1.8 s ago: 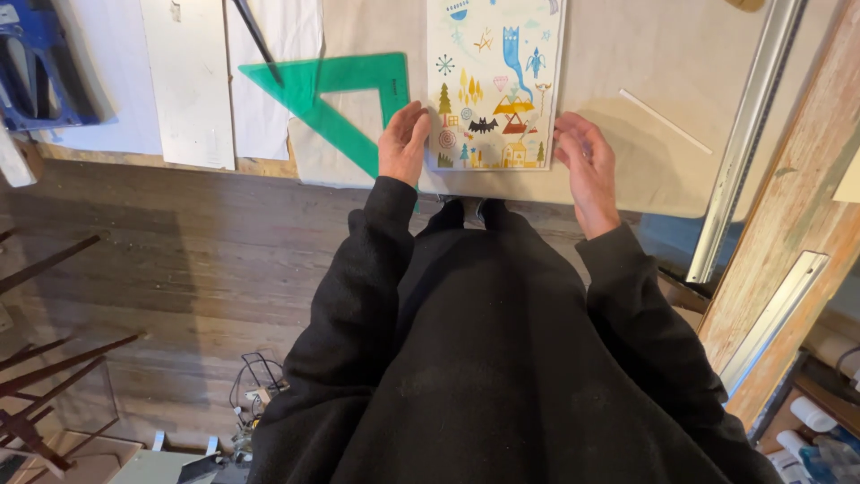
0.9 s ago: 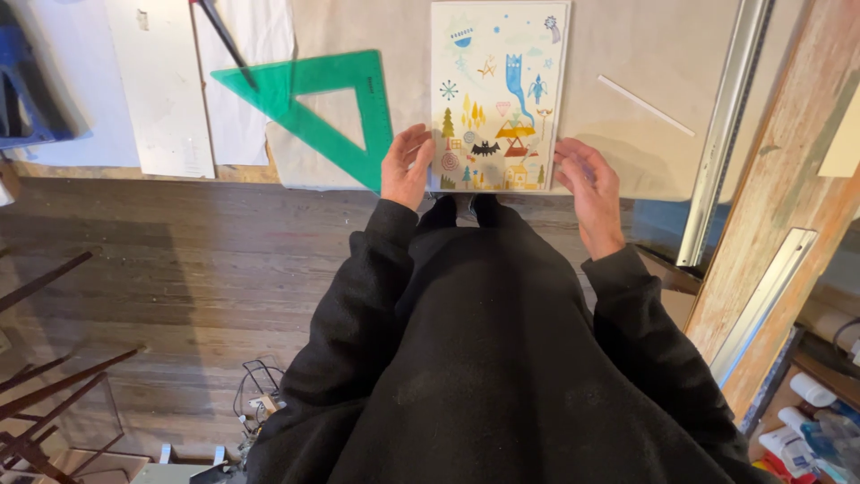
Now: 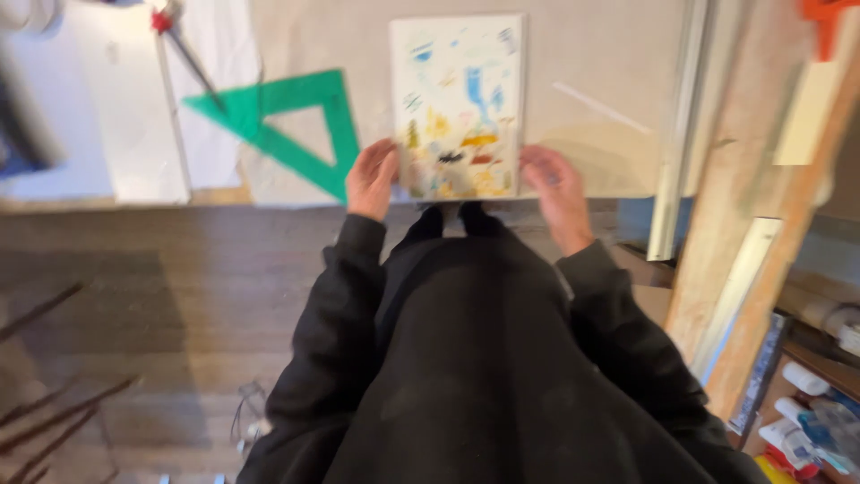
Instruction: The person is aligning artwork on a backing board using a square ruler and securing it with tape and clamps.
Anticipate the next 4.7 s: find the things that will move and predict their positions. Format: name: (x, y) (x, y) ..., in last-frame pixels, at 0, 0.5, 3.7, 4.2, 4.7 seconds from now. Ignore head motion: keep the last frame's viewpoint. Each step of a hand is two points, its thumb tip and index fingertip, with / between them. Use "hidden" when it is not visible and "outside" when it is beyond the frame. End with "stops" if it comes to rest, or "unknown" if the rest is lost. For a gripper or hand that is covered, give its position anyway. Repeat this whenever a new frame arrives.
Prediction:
green triangular set square: (286, 124) (286, 124) (315, 53) (340, 33) (358, 36)
left hand: (393, 157)/(385, 144) (379, 182)/(368, 168) (387, 110)/(357, 97) (397, 101)/(365, 85) (399, 118)/(371, 92)
right hand: (524, 166)/(525, 150) (764, 110)/(799, 99) unknown

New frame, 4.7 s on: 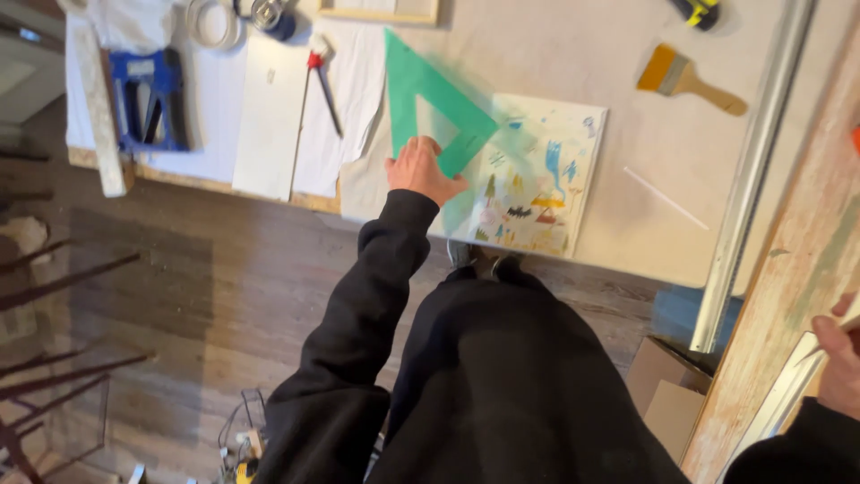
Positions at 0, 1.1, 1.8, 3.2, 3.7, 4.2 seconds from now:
long cream mat board strip: hidden (821, 289) (540, 220) hidden hidden (522, 254)
left hand: (455, 177)/(434, 153) (420, 170)/(417, 140) (436, 237)/(452, 194) unknown
right hand: (820, 333)/(833, 310) (795, 332)/(802, 338) (675, 286)/(685, 224) unknown

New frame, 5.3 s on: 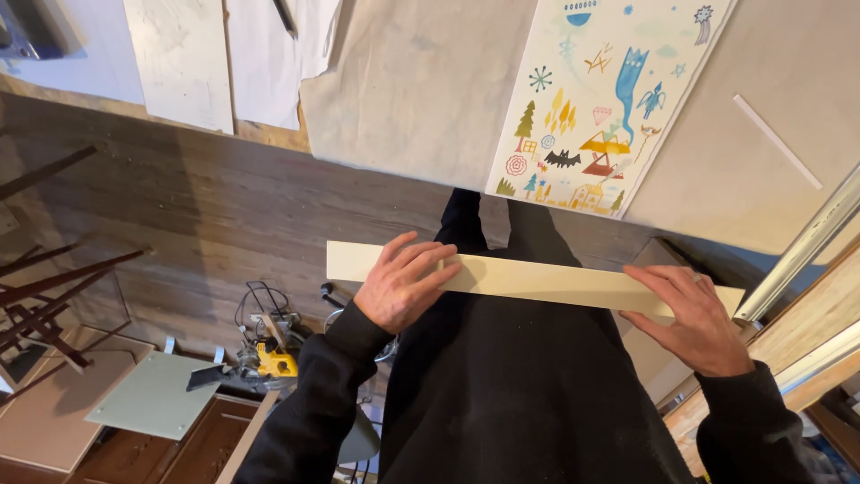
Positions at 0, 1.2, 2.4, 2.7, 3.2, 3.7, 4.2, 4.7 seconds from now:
long cream mat board strip: (535, 281) (552, 222) (568, 122) (567, 122) stops
left hand: (437, 290)/(458, 261) (453, 223)/(471, 204) (450, 134)/(472, 103) stops
right hand: (626, 318)/(629, 271) (648, 261)/(659, 213) (673, 161)/(683, 112) (673, 158)/(685, 106) (670, 157)/(683, 111) (667, 157)/(680, 112) stops

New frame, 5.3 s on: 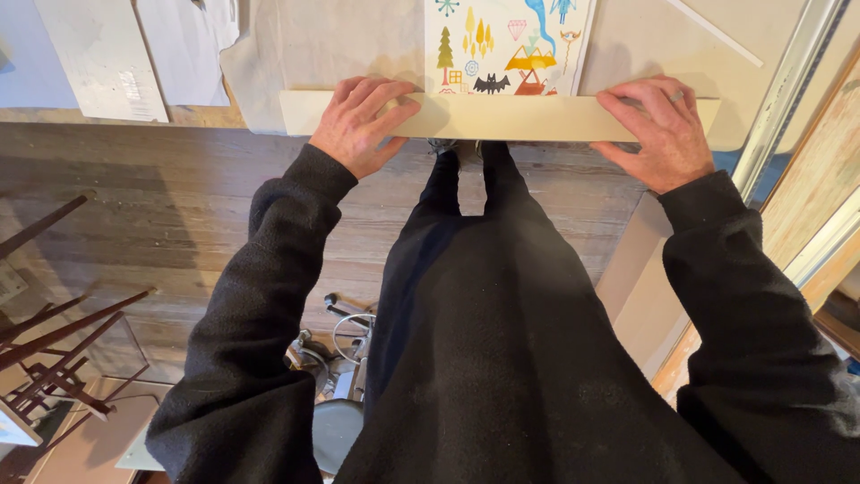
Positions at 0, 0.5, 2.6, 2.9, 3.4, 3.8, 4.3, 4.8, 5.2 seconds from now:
long cream mat board strip: (500, 117) (500, 115) (504, 139) (517, 138) (520, 132) (512, 128) (510, 139) (475, 157) (492, 143)
orange spring clamp: hidden hidden hidden (702, 204) (570, 182) (575, 155) (573, 158) (580, 213) (580, 213)
left hand: (400, 128)/(412, 104) (399, 127)/(411, 103) (525, 152)/(543, 133) (534, 147)/(548, 134) (533, 151)/(541, 141) (527, 149)/(539, 139) (531, 144)/(540, 138) (514, 159)/(528, 139) (514, 143)/(532, 130)
right hand: (601, 137)/(601, 100) (571, 154)/(575, 109) outside (668, 233)/(671, 224) (539, 192)/(550, 200) (538, 168)/(548, 174) (534, 173)/(543, 180) outside (820, 30)/(817, 11)

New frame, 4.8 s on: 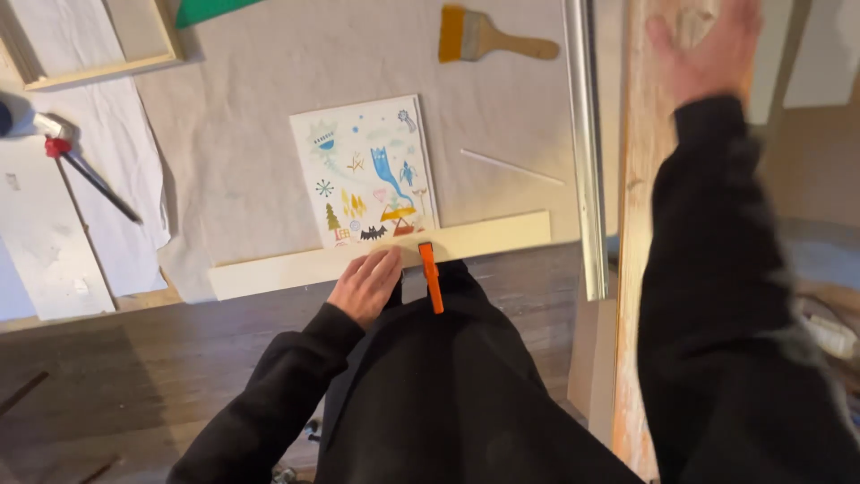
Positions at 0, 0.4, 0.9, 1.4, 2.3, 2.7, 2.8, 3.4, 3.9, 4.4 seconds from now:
long cream mat board strip: (384, 255) (390, 245) (433, 241) (461, 254) (440, 251) (403, 266) (391, 268) (373, 264) stops
yellow spring clamp: hidden hidden (477, 339) (406, 304) (398, 298) (349, 312) stops
left hand: (390, 271)/(401, 254) (389, 259)/(402, 247) (422, 250)/(426, 245) (421, 251)/(456, 238) (414, 255)/(430, 249) (389, 276)/(399, 270) (381, 277)/(389, 272) (304, 385)/(297, 376) (301, 299)/(291, 271) (356, 201)/(341, 154)
right hand: (650, 61)/(665, 61) (611, 157)/(611, 140) (456, 349)/(471, 336) (402, 318)/(410, 317) (385, 301)/(399, 292) (380, 338)/(403, 321) (377, 353)/(396, 332) (496, 261)/(499, 262) (404, 178)/(396, 147) (380, 195)/(369, 139)

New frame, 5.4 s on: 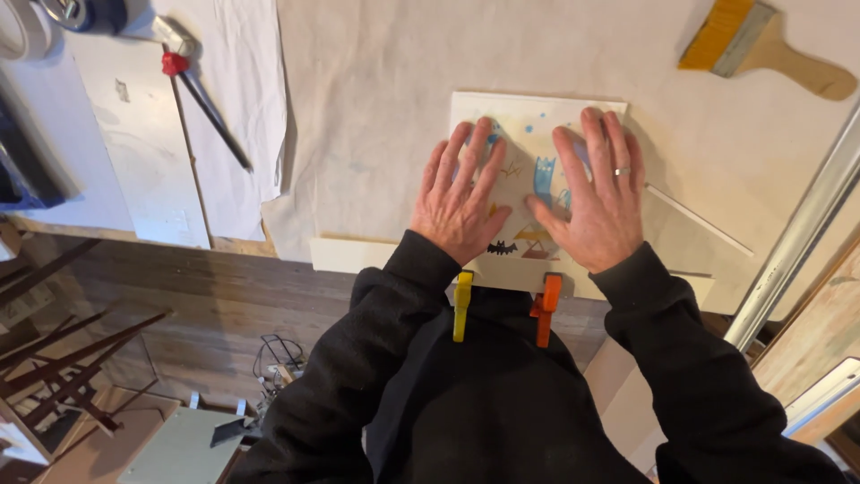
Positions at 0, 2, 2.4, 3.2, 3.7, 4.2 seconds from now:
yellow and black utility knife: hidden (624, 220) (423, 378) (410, 304) (391, 248) (209, 393)
roll of white masking tape: hidden hidden hidden (31, 85) outside (195, 387)
left hand: (504, 211)/(502, 139) (401, 409)/(391, 391) (340, 386)/(337, 373) (31, 116)/outside outside (215, 368)/(207, 336)
right hand: (527, 195)/(553, 129) (621, 193)/(623, 165) (451, 357)/(468, 313) (436, 292)/(460, 256) (433, 242)/(433, 206) (211, 443)/(174, 404)

